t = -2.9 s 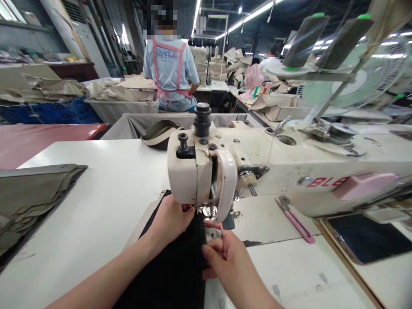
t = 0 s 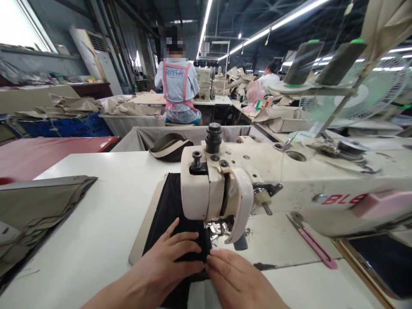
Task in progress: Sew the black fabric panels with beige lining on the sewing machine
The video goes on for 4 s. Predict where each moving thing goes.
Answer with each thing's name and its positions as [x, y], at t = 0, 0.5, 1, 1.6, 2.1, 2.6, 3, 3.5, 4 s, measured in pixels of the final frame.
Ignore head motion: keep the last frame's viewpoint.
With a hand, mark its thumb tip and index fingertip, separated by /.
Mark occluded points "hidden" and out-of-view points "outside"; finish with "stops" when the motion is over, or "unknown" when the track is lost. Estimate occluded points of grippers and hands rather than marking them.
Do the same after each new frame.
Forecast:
black fabric panel with beige lining: [169, 227] [170, 204] [142, 273] [140, 265] [134, 256] [136, 247] [135, 244] [132, 246] [137, 234]
left hand: [191, 265]/[206, 269] [192, 223]/[198, 231] [176, 293]/[190, 269] [210, 241]/[209, 241] [199, 229]/[202, 233] [204, 227]/[204, 230] [199, 229]/[198, 226] [205, 264]/[215, 259] [201, 243]/[211, 240]
right hand: [217, 277]/[203, 269] [223, 281]/[204, 249] outside/[194, 306] [209, 285]/[203, 251] [215, 282]/[202, 242] [215, 278]/[200, 255] [219, 279]/[201, 248] [224, 306]/[200, 271] [223, 272]/[204, 246]

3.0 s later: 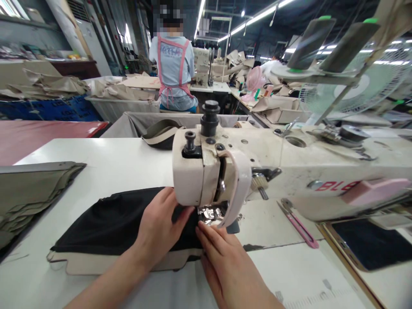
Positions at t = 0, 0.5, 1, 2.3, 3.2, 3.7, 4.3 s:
black fabric panel with beige lining: [126, 230] [123, 232] [128, 220] [123, 223] [125, 215] [145, 224] [159, 256]
left hand: [192, 214]/[191, 212] [197, 247]/[207, 241] [194, 227]/[203, 225] [193, 223]/[200, 228] [191, 211]/[196, 214] [166, 241]/[162, 231] [173, 273]/[187, 271]
right hand: [210, 259]/[194, 232] [214, 282]/[193, 253] [215, 252]/[197, 230] [220, 248]/[201, 231] [219, 246]/[205, 235] [220, 244]/[204, 230] [186, 282]/[182, 285]

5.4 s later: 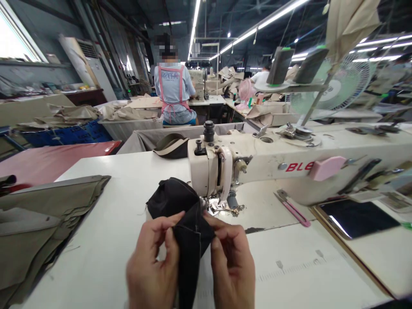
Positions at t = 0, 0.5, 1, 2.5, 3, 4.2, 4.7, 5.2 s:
black fabric panel with beige lining: [183, 227] [178, 242] [170, 257] [179, 267] [145, 261] [174, 238] [173, 219] [171, 209]
left hand: [172, 227]/[175, 225] [162, 279]/[165, 278] [145, 254]/[148, 233] [157, 253]/[152, 287] [168, 221]/[167, 222] unknown
right hand: [214, 234]/[212, 236] [206, 214]/[199, 220] [203, 233]/[193, 229] [208, 241]/[199, 257] [186, 258]/[179, 250] [216, 262]/[205, 234] [221, 254]/[203, 224] [220, 254]/[204, 219]

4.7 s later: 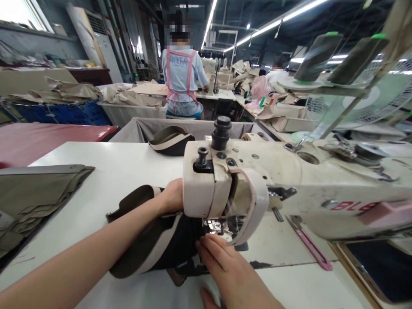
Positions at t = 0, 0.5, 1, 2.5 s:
black fabric panel with beige lining: [158, 236] [157, 225] [115, 228] [152, 292]
right hand: [213, 295]/[195, 247] [212, 300]/[197, 244] outside/[190, 253] outside

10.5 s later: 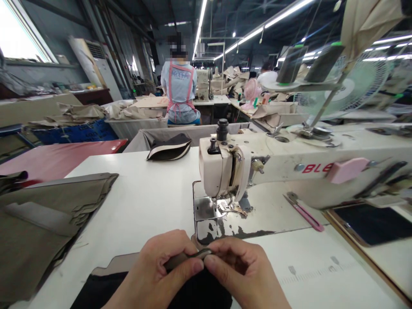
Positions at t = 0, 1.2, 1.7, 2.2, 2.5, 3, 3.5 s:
black fabric panel with beige lining: [154, 288] [169, 243] [172, 236] [166, 234] [165, 239] [165, 236] [168, 234]
left hand: [199, 257]/[191, 275] [213, 210]/[214, 211] unknown
right hand: [203, 265]/[205, 258] [226, 223]/[222, 228] [223, 216]/[221, 224] [223, 218]/[221, 226] [227, 225]/[220, 220] [224, 243]/[219, 231] [222, 246]/[221, 254]

